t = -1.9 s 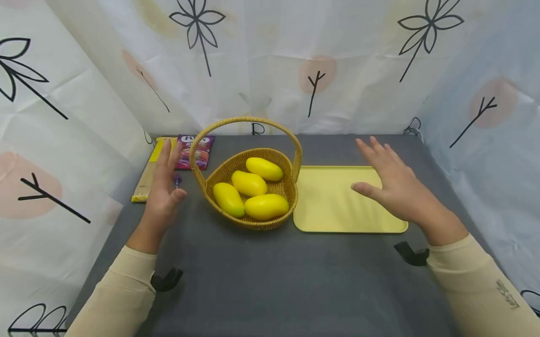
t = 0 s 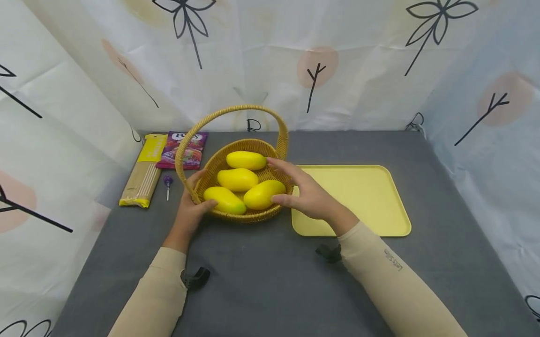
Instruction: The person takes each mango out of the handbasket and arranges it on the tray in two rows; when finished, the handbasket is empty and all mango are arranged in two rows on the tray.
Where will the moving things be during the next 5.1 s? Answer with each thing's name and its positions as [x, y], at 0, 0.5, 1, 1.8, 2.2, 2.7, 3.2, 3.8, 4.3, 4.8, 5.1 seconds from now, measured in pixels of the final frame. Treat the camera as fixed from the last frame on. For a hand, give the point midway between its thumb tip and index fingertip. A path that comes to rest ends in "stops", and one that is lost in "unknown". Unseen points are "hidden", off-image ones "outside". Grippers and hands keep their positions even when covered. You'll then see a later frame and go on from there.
yellow mango: [264, 195] [260, 196] [256, 195] [274, 173] [296, 172] [317, 175] [325, 179] stops
right hand: [268, 176] [253, 195] [252, 196] [270, 171] [292, 167] [313, 167] [320, 168] [323, 169] [323, 168] [330, 164] [339, 152]

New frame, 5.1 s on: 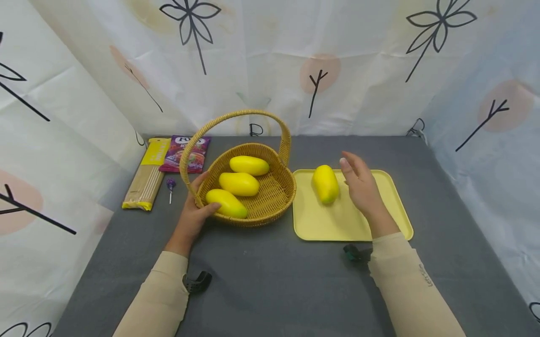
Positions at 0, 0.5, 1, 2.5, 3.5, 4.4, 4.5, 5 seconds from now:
yellow mango: [227, 204] [227, 204] [227, 204] [228, 206] [231, 185] [287, 175] [295, 176] [335, 170]
right hand: [341, 156] [326, 156] [294, 170] [226, 204] [234, 184] [289, 177] [297, 178] [338, 170]

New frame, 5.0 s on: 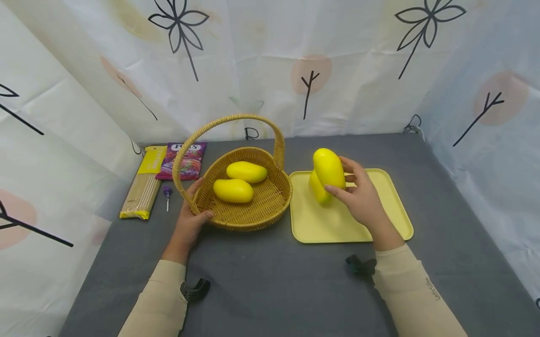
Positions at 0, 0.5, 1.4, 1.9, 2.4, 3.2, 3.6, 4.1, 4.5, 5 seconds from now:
yellow mango: [329, 170] [354, 167] [354, 182] stops
right hand: [332, 171] [358, 166] [357, 178] [358, 177] [359, 177] [377, 158] [370, 158] [321, 174] [277, 193] [238, 193]

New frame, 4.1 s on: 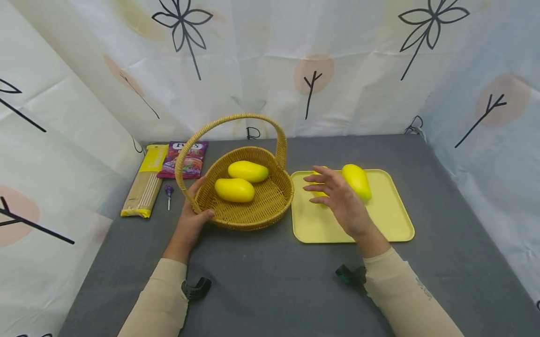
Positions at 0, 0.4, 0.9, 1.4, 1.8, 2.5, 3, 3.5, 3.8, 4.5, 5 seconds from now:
yellow mango: [235, 190] [235, 190] [235, 190] [233, 189] [231, 193] [228, 195] [224, 183] [237, 185] [256, 189] [289, 192] [301, 198]
right hand: [323, 174] [279, 192] [240, 193] [227, 188] [229, 193] [228, 196] [226, 186] [240, 190] [258, 194] [292, 199] [304, 206]

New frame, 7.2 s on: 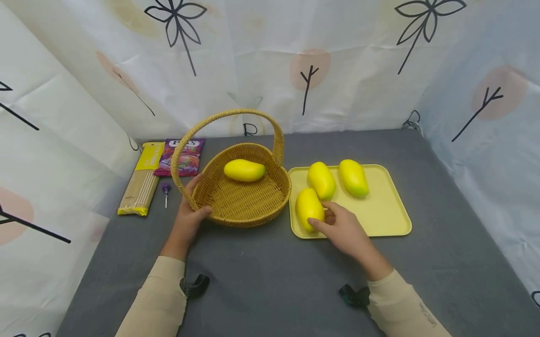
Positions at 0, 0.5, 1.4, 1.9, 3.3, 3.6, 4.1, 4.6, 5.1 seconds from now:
right hand: [314, 213] [313, 212] [317, 211] [318, 211] [308, 169] [280, 166] [249, 160] [232, 165] [234, 181]

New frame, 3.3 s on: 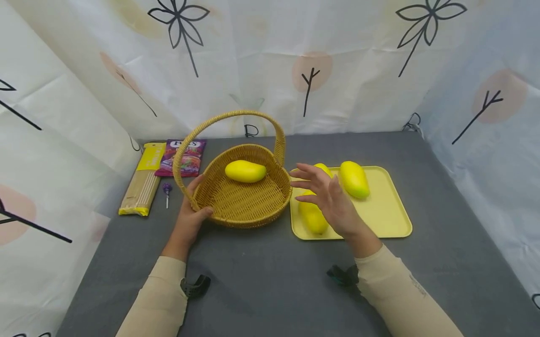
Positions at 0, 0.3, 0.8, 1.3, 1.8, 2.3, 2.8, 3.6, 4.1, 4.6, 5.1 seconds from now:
yellow mango: [246, 171] [246, 171] [246, 171] [246, 171] [240, 173] [234, 180] [238, 178] [244, 174] [264, 182] [297, 191] [336, 192]
right hand: [310, 170] [282, 167] [251, 160] [234, 166] [235, 182] [236, 182] [238, 179] [240, 165] [254, 167] [297, 180] [331, 186]

